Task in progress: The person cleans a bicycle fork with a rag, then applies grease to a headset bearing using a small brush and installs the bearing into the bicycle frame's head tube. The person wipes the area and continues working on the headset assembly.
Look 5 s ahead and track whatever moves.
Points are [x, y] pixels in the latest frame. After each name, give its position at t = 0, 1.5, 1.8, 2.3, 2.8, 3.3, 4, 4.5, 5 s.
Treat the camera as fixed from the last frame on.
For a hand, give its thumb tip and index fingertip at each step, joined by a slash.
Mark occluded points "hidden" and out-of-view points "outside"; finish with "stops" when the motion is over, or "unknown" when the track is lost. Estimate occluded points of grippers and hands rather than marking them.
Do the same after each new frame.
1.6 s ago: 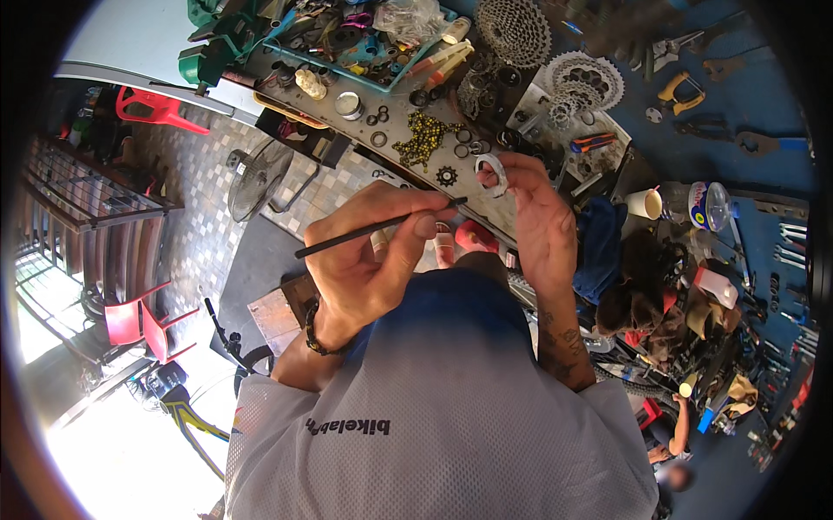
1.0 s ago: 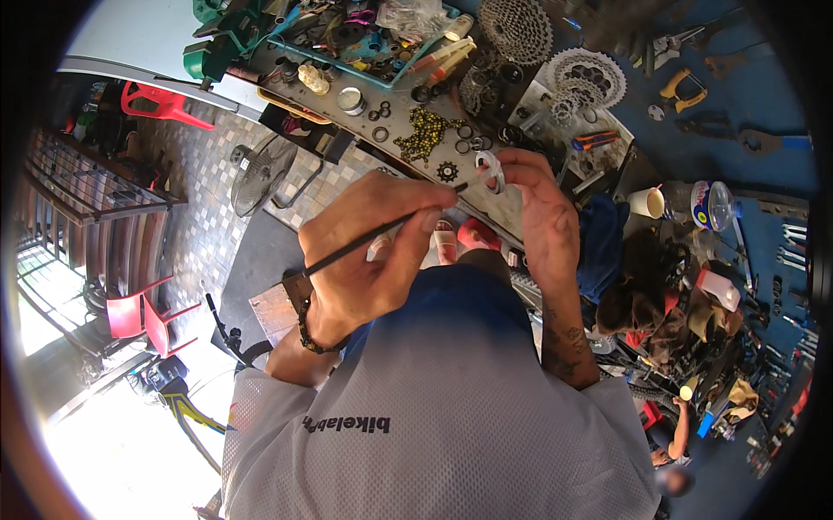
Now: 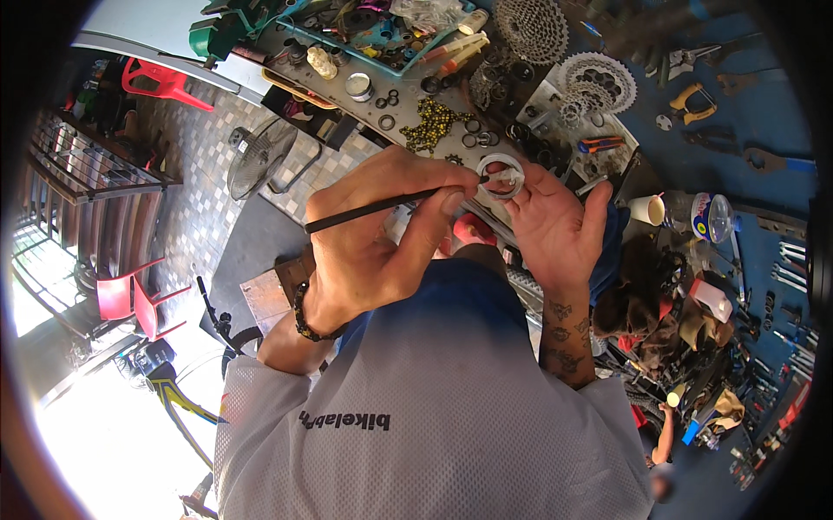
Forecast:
thin black-handled brush: [419, 195] [406, 172] [392, 159] [363, 152] [423, 204] [428, 199] [377, 172] [377, 173] [405, 179]
silver headset bearing ring: [500, 175] [496, 168] [499, 169] [494, 154] [498, 133] [493, 134] [505, 127] stops
left hand: [449, 192]/[461, 179] [434, 171]/[452, 157] [418, 156]/[427, 138] [389, 145]/[394, 129] [437, 197]/[451, 181] [447, 187]/[464, 168] [402, 166]/[406, 144] [398, 166]/[402, 146] [422, 180]/[433, 158]
right hand: [612, 184]/[511, 160] [612, 180]/[506, 156] [611, 178]/[504, 155] [607, 171]/[499, 142] [619, 174]/[505, 131] [622, 178]/[500, 131] [626, 165]/[507, 129] [620, 169]/[519, 126] [621, 173]/[516, 130]

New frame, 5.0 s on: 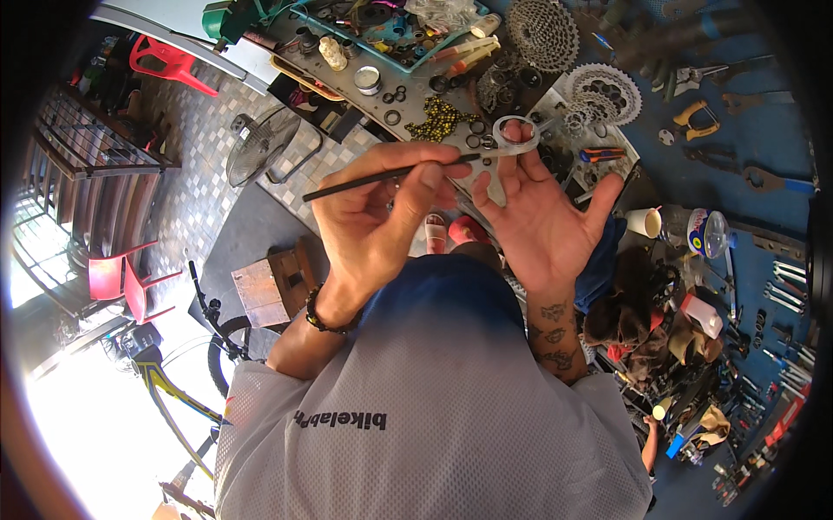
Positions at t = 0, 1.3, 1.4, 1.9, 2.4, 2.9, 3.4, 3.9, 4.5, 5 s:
thin black-handled brush: [414, 169] [392, 167] [388, 158] [402, 186] [403, 168] [412, 189] [384, 152] [386, 150] [304, 169] [220, 368]
silver headset bearing ring: [515, 134] [524, 145] [523, 146] [526, 151] [526, 158] [524, 153] [523, 155] [526, 150] [465, 139] [247, 267]
left hand: [430, 171]/[443, 150] [411, 162]/[421, 149] [416, 158]/[422, 142] [431, 182]/[445, 162] [433, 165]/[447, 145] [437, 189]/[453, 171] [415, 152]/[425, 132] [415, 151]/[425, 132] [321, 163]/[337, 147] unknown
right hand: [623, 180]/[525, 131] [636, 214]/[532, 142] [636, 212]/[534, 143] [636, 208]/[535, 142] [636, 201]/[535, 149] [631, 192]/[533, 148] [621, 175]/[527, 152] [614, 164]/[532, 147] [565, 128]/[471, 133] [169, 147]/[171, 179]

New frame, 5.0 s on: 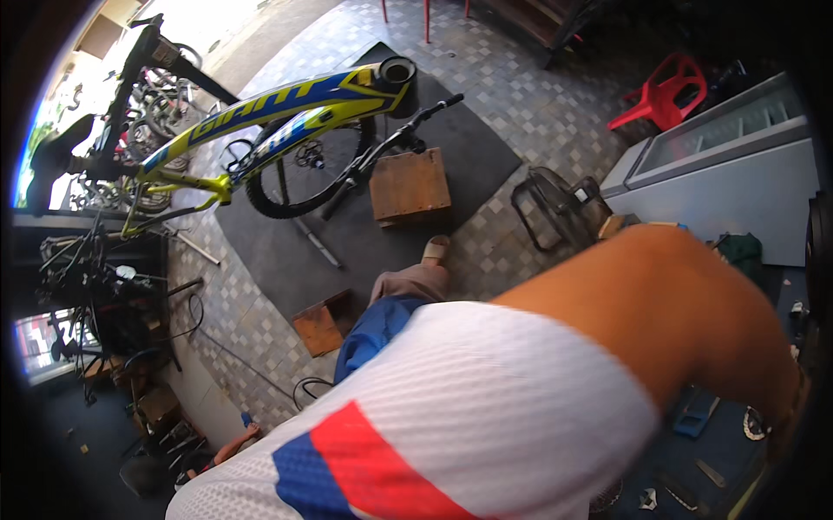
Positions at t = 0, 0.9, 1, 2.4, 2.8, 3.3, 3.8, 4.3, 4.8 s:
thin black-handled brush: [495, 458] [199, 197] [204, 189] [296, 61] [376, 41] [521, 441] [460, 352] [573, 314] [562, 160]
silver headset bearing ring: [556, 442] [412, 80] [412, 80] [408, 75] hidden hidden hidden [412, 76] [412, 76]
small round grease tub: [606, 404] [606, 404] [606, 404] [606, 404] [606, 404] [606, 404] [606, 400] [610, 323] [601, 172]
left hand: [774, 411]/[774, 399] [178, 215]/[188, 196] [184, 203]/[196, 184] [272, 66]/[296, 52] [380, 61]/[392, 27] [525, 445]/[527, 434] [460, 356]/[462, 341] [561, 313]/[583, 311] [569, 171]/[587, 154]
right hand: [660, 293]/[631, 258] [431, 138]/[428, 88] [432, 139]/[428, 89] [381, 146]/[412, 97] [383, 200]/[399, 187] [507, 486]/[509, 487] [601, 386]/[613, 406] [586, 323]/[630, 316] [577, 193]/[614, 156]

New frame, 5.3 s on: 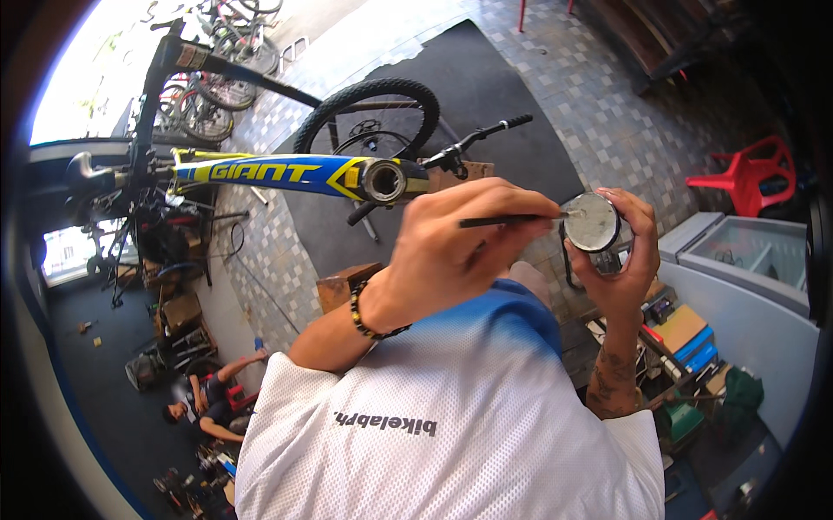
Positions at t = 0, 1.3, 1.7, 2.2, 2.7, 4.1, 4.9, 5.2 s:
thin black-handled brush: [523, 218] [328, 214] [330, 208] [325, 187] [359, 166] [326, 192] [329, 184] [330, 177]
small round grease tub: [592, 222] [528, 156] [525, 157] [528, 163] [540, 171] [530, 185] stops
left hand: [522, 227]/[533, 208] [320, 214]/[326, 200] [328, 209]/[332, 194] [338, 192]/[346, 179] [347, 186]/[358, 181] [329, 202]/[339, 199] [338, 193]/[347, 186] [341, 182]/[354, 173]
right hand: [572, 238]/[608, 196] [518, 186]/[539, 129] [515, 187]/[538, 129] [516, 193]/[543, 134] [526, 201]/[555, 143] [517, 213]/[551, 153] stops

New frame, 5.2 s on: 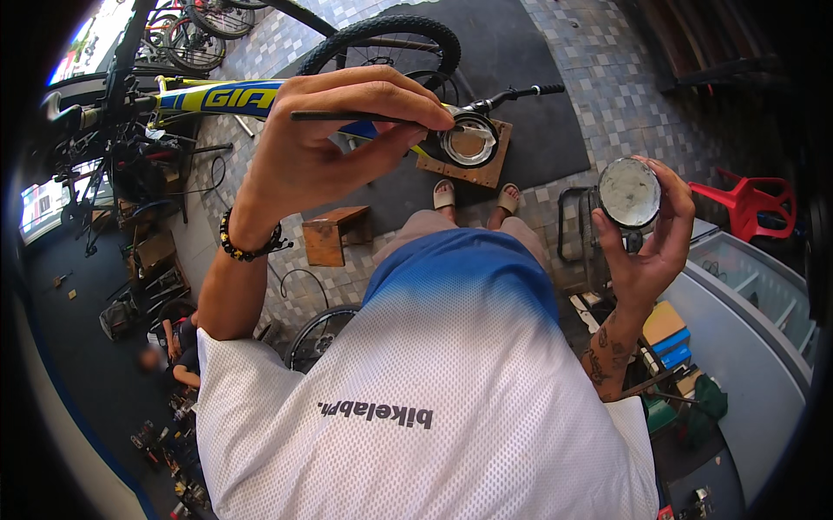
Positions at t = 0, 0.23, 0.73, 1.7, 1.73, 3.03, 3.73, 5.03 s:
thin black-handled brush: [401, 121] [403, 106] [397, 96] [401, 143] [405, 139] [387, 108] [406, 118] [409, 149]
small round grease tub: [629, 194] [632, 194] [635, 195] [637, 211] [636, 202] [646, 189] [646, 191] [646, 197]
left hand: [411, 130]/[444, 124] [411, 118]/[440, 109] [401, 110]/[415, 99] [423, 136]/[424, 120] [426, 139]/[426, 123] [421, 120]/[418, 111] [431, 138]/[434, 120] [419, 149]/[465, 156]
right hand: [593, 211]/[652, 166] [596, 211]/[654, 167] [599, 213]/[658, 170] [602, 222]/[659, 180] [602, 219]/[658, 177] [615, 207]/[666, 166] [614, 208]/[666, 167] [614, 214]/[667, 173]

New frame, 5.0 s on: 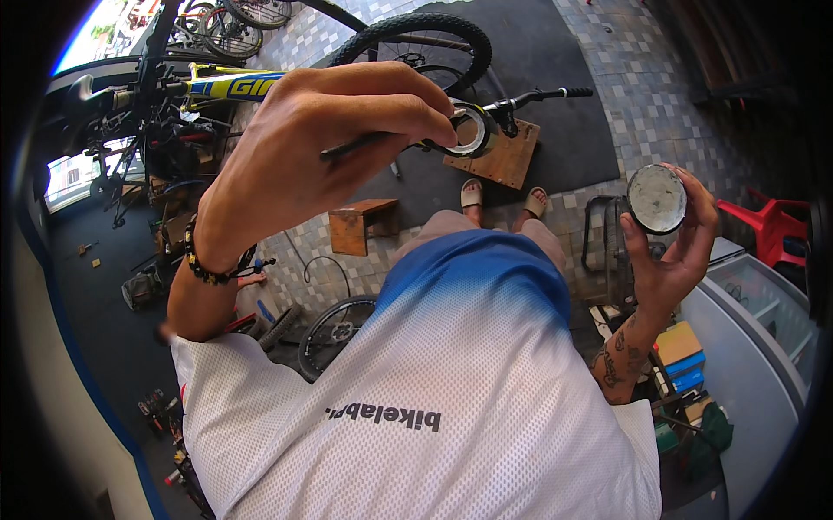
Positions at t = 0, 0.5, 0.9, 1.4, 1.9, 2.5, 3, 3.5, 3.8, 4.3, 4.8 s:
thin black-handled brush: [397, 135] [372, 154] [387, 147] [435, 129] [431, 136] [436, 58] [529, 230] [420, 257] [490, 229] [499, 202] [500, 195]
small round grease tub: [656, 199] [652, 196] [652, 199] [658, 207] [656, 202] [642, 198] [591, 186] [511, 30] [494, 14] [528, 3] outside
left hand: [408, 136]/[450, 143] [389, 159]/[425, 169] [408, 142]/[445, 136] [440, 138]/[468, 118] [427, 135]/[451, 112] [487, 120]/[491, 92] [555, 224]/[563, 193] [433, 250]/[412, 233] [498, 225]/[482, 198] [487, 205]/[481, 171] [487, 186]/[472, 145]
right hand: [622, 216]/[679, 174] [618, 212]/[674, 171] [618, 215]/[675, 175] [627, 220]/[684, 183] [622, 216]/[681, 181] [609, 214]/[665, 173] [568, 216]/[602, 147] [525, 70]/outside [521, 46]/outside [551, 36]/outside [570, 31]/outside

